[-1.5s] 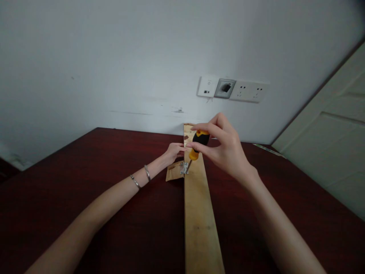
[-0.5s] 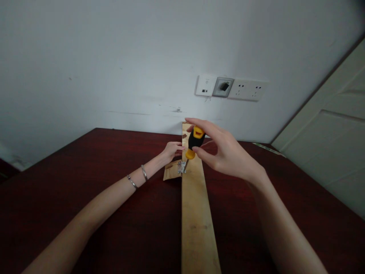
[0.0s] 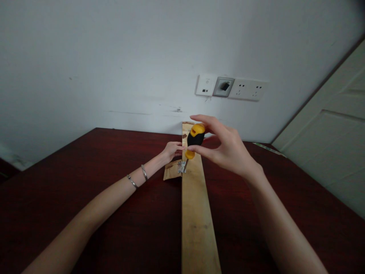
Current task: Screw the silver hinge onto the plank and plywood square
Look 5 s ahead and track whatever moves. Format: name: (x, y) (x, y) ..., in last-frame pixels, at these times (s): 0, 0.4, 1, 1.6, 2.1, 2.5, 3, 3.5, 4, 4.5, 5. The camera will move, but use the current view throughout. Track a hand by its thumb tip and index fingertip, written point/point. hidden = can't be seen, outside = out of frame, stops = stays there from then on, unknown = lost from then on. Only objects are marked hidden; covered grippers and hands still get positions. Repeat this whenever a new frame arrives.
yellow and black screwdriver: (192, 148) (197, 143) (223, 166) (219, 173) (217, 175) stops
left hand: (187, 148)/(187, 145) (187, 148)/(187, 146) (187, 150)/(188, 147) (187, 151)/(187, 147) (187, 150)/(187, 147) (186, 150)/(187, 146) (187, 149)/(187, 146) (186, 150)/(186, 147) (186, 147)/(184, 147) (168, 178)/(176, 162) (164, 174)/(173, 156)
right hand: (192, 148)/(188, 118) (198, 138)/(208, 106) (215, 151)/(214, 148) (211, 160)/(210, 157) (209, 162)/(209, 158) (210, 161)/(218, 154) (191, 212)/(215, 193) (185, 217)/(201, 198) stops

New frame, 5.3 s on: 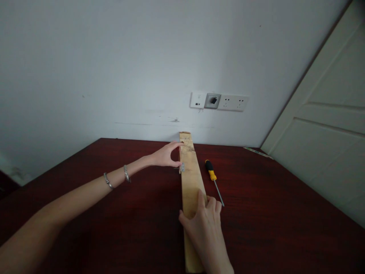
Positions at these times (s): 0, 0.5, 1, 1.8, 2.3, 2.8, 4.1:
long wooden plank: (193, 188) (193, 188) (193, 189) (196, 185) (261, 189) (276, 198) (264, 186)
plywood square with silver hinge: (177, 157) (190, 165) (183, 157) (174, 165) (225, 167) (239, 181) (235, 183)
left hand: (181, 164)/(187, 146) (197, 176)/(201, 156) (187, 165)/(192, 141) (169, 179)/(179, 153) (184, 162)/(187, 150) (196, 163)/(199, 156) (213, 165)/(210, 164)
right hand: (187, 210)/(197, 193) (188, 209)/(197, 195) (188, 209)/(198, 193) (191, 206)/(202, 190) (265, 217)/(270, 201) (284, 226)/(285, 211) (284, 210)/(283, 201)

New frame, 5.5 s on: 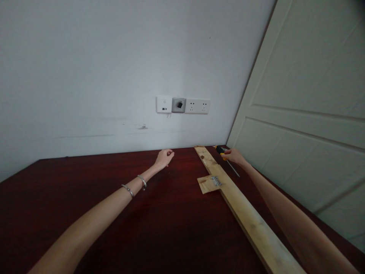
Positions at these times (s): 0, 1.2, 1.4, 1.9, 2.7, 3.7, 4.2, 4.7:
yellow and black screwdriver: (225, 158) (218, 163) stops
left hand: (174, 154)/(174, 153) (141, 164)/(144, 159) (140, 168)/(142, 162) (144, 168)/(146, 162) (143, 169)/(145, 163) (163, 158)/(163, 156) (197, 158)/(195, 158) unknown
right hand: (222, 155)/(223, 157) (211, 149)/(210, 150) (183, 151)/(182, 149) (160, 169)/(160, 165) (160, 169)/(161, 165) (210, 168)/(212, 161) (241, 211)/(246, 198) (240, 211)/(244, 197)

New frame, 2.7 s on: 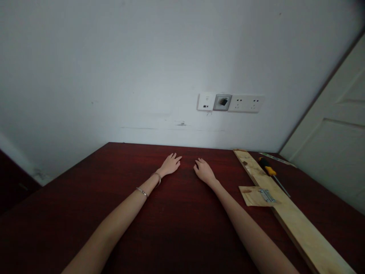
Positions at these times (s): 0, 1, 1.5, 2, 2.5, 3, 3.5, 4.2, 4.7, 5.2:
yellow and black screwdriver: (271, 173) (271, 173) (271, 173) (271, 173) (271, 173) (271, 173) (271, 173) (271, 173) (271, 173) (266, 166)
long wooden plank: (281, 204) (281, 204) (308, 219) (308, 222) (256, 208) (208, 205) (202, 202) (199, 198) (200, 204) (200, 201)
plywood square with silver hinge: (253, 196) (253, 196) (253, 196) (253, 195) (215, 188) (182, 191) (179, 187) stops
left hand: (179, 162)/(181, 157) (199, 155)/(198, 153) (238, 161)/(234, 161) unknown
right hand: (195, 165)/(196, 161) (262, 177)/(264, 169) (307, 242)/(316, 228) (308, 243)/(314, 226) (256, 233)/(262, 213) (205, 232)/(211, 208) (195, 224)/(205, 203) (190, 221)/(203, 199) (242, 170)/(244, 165) (265, 167)/(274, 168)

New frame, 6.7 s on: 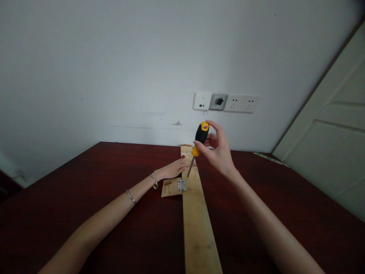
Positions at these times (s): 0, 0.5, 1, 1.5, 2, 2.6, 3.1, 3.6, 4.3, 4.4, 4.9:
yellow and black screwdriver: (197, 148) (194, 151) (192, 153) (190, 154) (187, 155) (189, 158) (190, 159) (188, 159) stops
right hand: (196, 143)/(205, 123) (194, 148)/(202, 129) (192, 151)/(198, 132) (190, 152)/(196, 134) (186, 154)/(191, 136) (185, 142)/(188, 141) (184, 146)/(183, 140) (184, 149)/(181, 140) (183, 148)/(180, 141) (183, 151)/(179, 141) (183, 150)/(180, 136)

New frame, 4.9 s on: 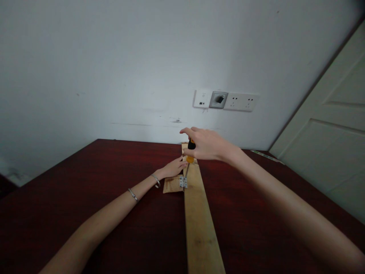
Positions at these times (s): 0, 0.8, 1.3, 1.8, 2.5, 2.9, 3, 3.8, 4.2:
right hand: (185, 148)/(182, 134) (183, 146)/(182, 137) (186, 149)/(181, 134) (183, 147)/(185, 140) (185, 147)/(185, 140) (188, 145)/(186, 140) (189, 147)/(186, 140) stops

